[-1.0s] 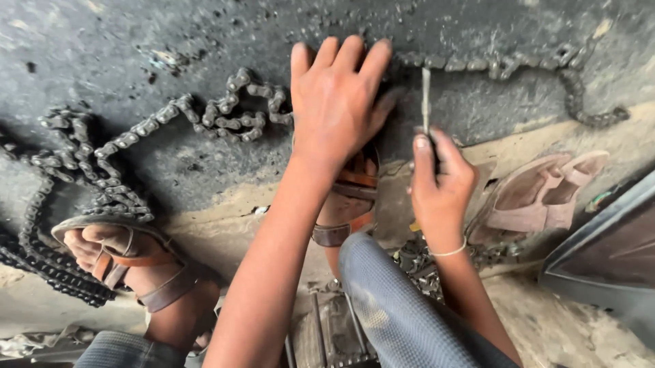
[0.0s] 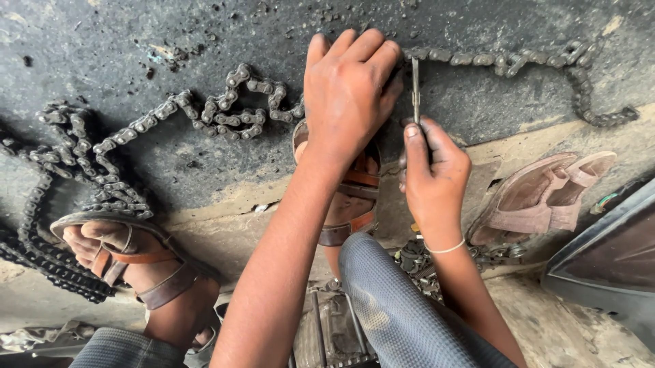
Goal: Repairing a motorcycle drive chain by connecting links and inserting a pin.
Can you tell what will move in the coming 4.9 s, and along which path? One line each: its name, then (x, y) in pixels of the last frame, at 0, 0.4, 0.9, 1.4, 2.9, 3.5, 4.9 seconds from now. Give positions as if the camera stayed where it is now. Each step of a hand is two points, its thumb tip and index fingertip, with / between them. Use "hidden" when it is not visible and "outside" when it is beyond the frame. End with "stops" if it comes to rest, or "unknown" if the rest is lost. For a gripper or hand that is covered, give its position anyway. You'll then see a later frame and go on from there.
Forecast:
flathead screwdriver: (417, 116) (429, 116) (417, 120) (445, 62) (437, 114) (424, 117) (445, 104)
right hand: (409, 126)/(401, 123) (422, 134)/(415, 125) (408, 135)/(403, 126) (449, 82)/(430, 83) (426, 132)/(424, 120) (418, 131)/(420, 120) (443, 117)/(445, 105)

